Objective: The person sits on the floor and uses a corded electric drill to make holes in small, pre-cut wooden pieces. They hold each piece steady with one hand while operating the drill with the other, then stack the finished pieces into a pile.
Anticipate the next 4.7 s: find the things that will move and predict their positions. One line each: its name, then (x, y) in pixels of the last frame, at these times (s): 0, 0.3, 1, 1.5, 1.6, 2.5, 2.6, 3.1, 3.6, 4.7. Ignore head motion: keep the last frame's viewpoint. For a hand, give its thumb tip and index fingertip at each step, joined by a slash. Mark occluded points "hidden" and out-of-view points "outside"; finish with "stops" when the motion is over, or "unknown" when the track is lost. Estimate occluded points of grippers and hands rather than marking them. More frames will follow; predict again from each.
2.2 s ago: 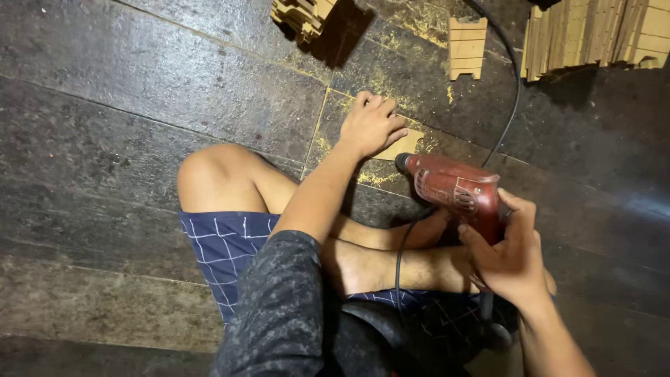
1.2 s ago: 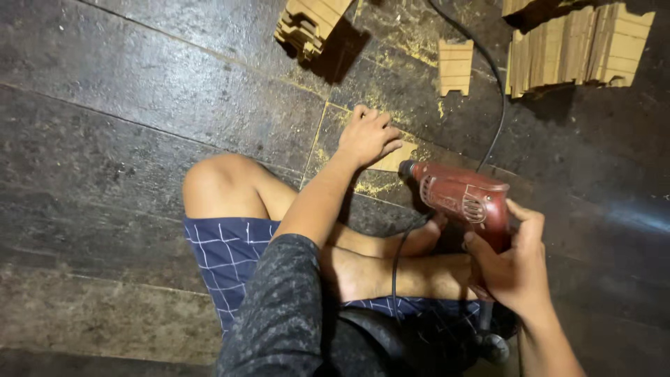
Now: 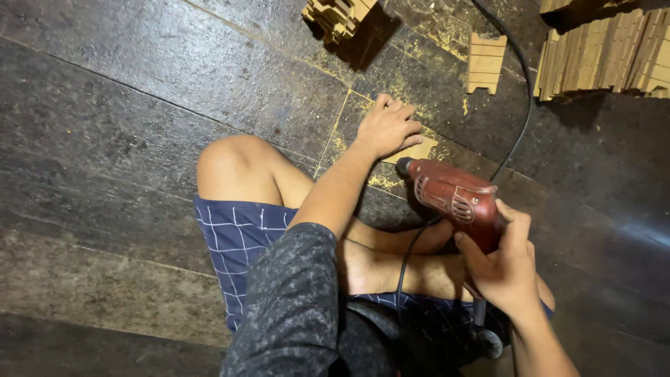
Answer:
red corded electric drill: (459, 196) (458, 195) (522, 220) (464, 198) (462, 197) (454, 197) (453, 196) (513, 224) (508, 227) (481, 204)
notched flat wooden piece: (410, 148) (411, 148) (410, 150) (410, 147) (410, 148) (410, 148) (411, 149) (413, 151) (395, 152) (400, 151)
left hand: (424, 143)/(415, 132) (424, 143)/(414, 131) (412, 159)/(421, 131) (416, 144)/(407, 130) (416, 145)/(408, 130) (418, 147)/(410, 129) (417, 146)/(407, 131) (406, 133)/(409, 124) (418, 127)/(404, 106) (414, 135)/(400, 130)
right hand: (462, 240)/(501, 203) (462, 237)/(500, 201) (521, 269)/(577, 247) (468, 242)/(504, 208) (465, 242)/(504, 209) (456, 243)/(496, 208) (456, 242)/(491, 206) (509, 274)/(562, 246) (505, 271)/(551, 245) (479, 246)/(520, 215)

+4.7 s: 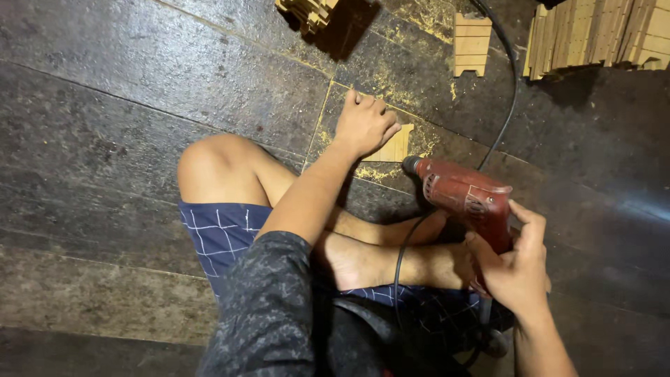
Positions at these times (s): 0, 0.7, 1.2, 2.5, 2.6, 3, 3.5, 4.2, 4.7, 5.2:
red corded electric drill: (471, 195) (469, 195) (462, 193) (437, 189) (435, 189) (460, 200) (550, 232) (509, 220) (528, 237) (517, 219)
notched flat wooden piece: (388, 143) (390, 144) (389, 144) (390, 141) (391, 142) (389, 139) (405, 105) outside outside outside
notched flat wooden piece: (471, 45) (471, 45) (471, 45) (471, 45) (471, 45) (471, 45) (471, 45) (471, 45) (471, 41) (399, 135)
left hand: (402, 126)/(388, 121) (401, 127)/(389, 120) (400, 126)/(387, 122) (403, 125)/(387, 121) (402, 124)/(386, 121) (404, 124)/(389, 117) (408, 122)/(392, 107) outside (464, 84)/(496, 45) (407, 160)/(403, 115)
right hand: (471, 238)/(512, 204) (471, 239)/(513, 205) (466, 237)/(503, 203) (441, 235)/(476, 195) (438, 233)/(476, 197) (464, 248)/(508, 209) (540, 258)/(577, 257) (502, 250)/(531, 240) (520, 275)/(556, 264) (508, 256)/(547, 239)

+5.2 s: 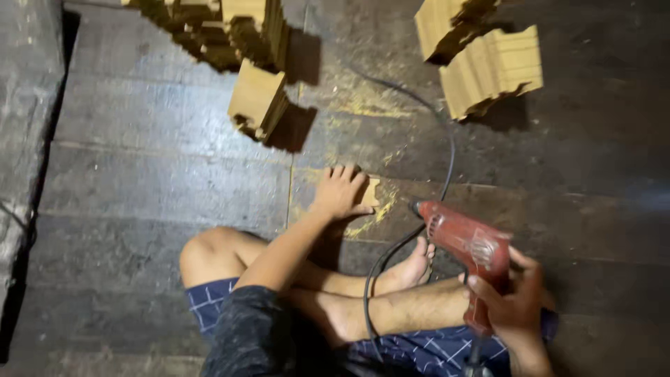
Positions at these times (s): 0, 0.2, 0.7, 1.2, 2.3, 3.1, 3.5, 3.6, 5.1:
red corded electric drill: (471, 242) (442, 238) (418, 234) (409, 234) (413, 235) (413, 232) (408, 231) (406, 230) (386, 232)
notched flat wooden piece: (362, 194) (360, 212) (358, 206) stops
left hand: (374, 212)/(360, 177) (359, 200)/(356, 189) (361, 192)/(358, 187) (362, 190)/(353, 188) (360, 187)/(353, 187) (361, 188)/(353, 188) stops
right hand: (473, 279)/(507, 254) (445, 278)/(476, 241) (430, 277)/(452, 238) (419, 272)/(439, 231) (424, 273)/(444, 233) (425, 267)/(443, 229) (421, 267)/(440, 229) (418, 266)/(436, 229) (399, 266)/(417, 227)

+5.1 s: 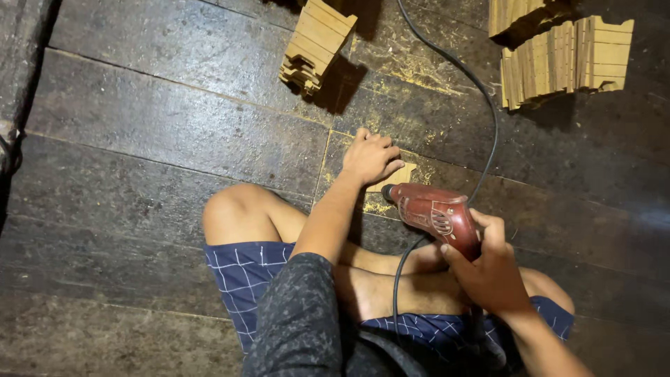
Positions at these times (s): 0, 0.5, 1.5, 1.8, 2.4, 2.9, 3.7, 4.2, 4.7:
red corded electric drill: (438, 213) (437, 212) (436, 211) (436, 211) (438, 212) (432, 212) (503, 231) (477, 224) (468, 215)
left hand: (405, 163)/(394, 157) (405, 164)/(395, 158) (406, 165)/(396, 157) (406, 166)/(396, 157) (405, 165)/(395, 157) (406, 163)/(396, 156) (400, 170)/(406, 159) (400, 178)/(404, 155) (404, 164)/(396, 159)
right hand: (449, 250)/(473, 213) (448, 251)/(474, 214) (448, 251)/(474, 215) (448, 252)/(474, 216) (448, 251)/(474, 215) (440, 249)/(467, 214) (507, 277)/(551, 247) (483, 267)/(520, 236) (476, 256)/(507, 224)

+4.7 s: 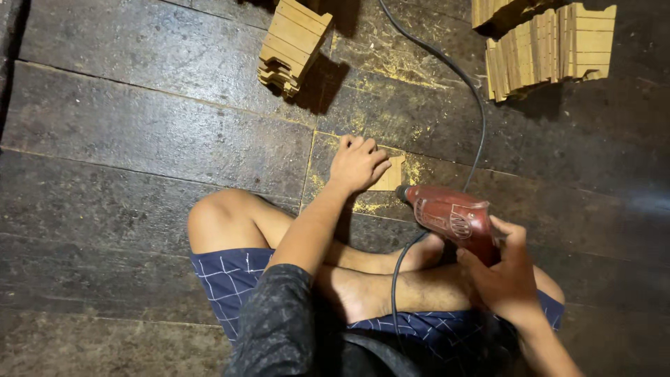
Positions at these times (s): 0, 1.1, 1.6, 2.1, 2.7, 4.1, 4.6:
red corded electric drill: (454, 214) (447, 211) (456, 211) (430, 208) (427, 206) (525, 214) (503, 201)
notched flat wooden piece: (384, 174) (385, 173) (384, 174) (384, 173) (384, 171) (389, 165) (294, 22)
left hand: (390, 163)/(383, 157) (391, 162)/(383, 159) (392, 160)/(385, 156) (393, 164)/(384, 156) (393, 163)/(382, 158) (384, 183)/(382, 147) (312, 44)/(276, 18)
right hand: (463, 255)/(494, 221) (457, 249)/(488, 219) (465, 254)/(499, 221) (442, 249)/(468, 210) (441, 249)/(466, 211) (533, 242)/(520, 221) (509, 221)/(496, 209)

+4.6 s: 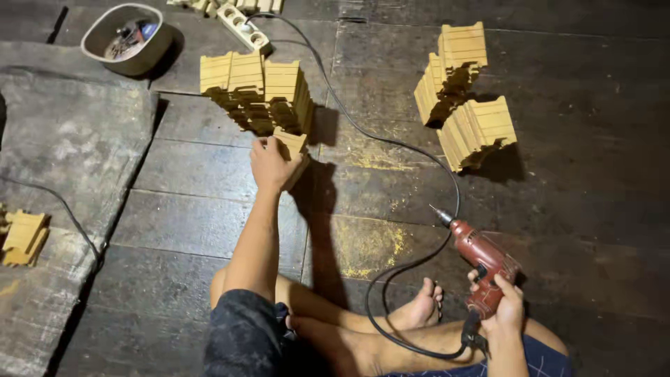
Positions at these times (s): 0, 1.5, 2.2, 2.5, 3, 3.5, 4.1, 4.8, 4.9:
notched flat wooden piece: (287, 146) (294, 161) (298, 181) (312, 195) hidden hidden hidden hidden hidden
short stack of notched wooden pieces: (288, 153) (294, 164) (298, 182) (313, 191) (348, 219) (350, 224) (349, 226) (345, 193) (344, 190)
left hand: (300, 156)/(276, 145) (288, 127)/(302, 139) (289, 159)/(283, 154) (307, 182)/(308, 156) (337, 251)/(342, 197) (338, 262)/(344, 209) (337, 260)/(343, 210) (343, 183)/(333, 158) (341, 174)/(331, 161)
right hand: (494, 275)/(484, 266) (309, 134)/(298, 140) (297, 170)/(306, 161) (305, 195)/(320, 155) (345, 259)/(352, 206) (347, 263)/(350, 213) (358, 274)/(360, 198) (359, 195)/(365, 168) (354, 195)/(361, 164)

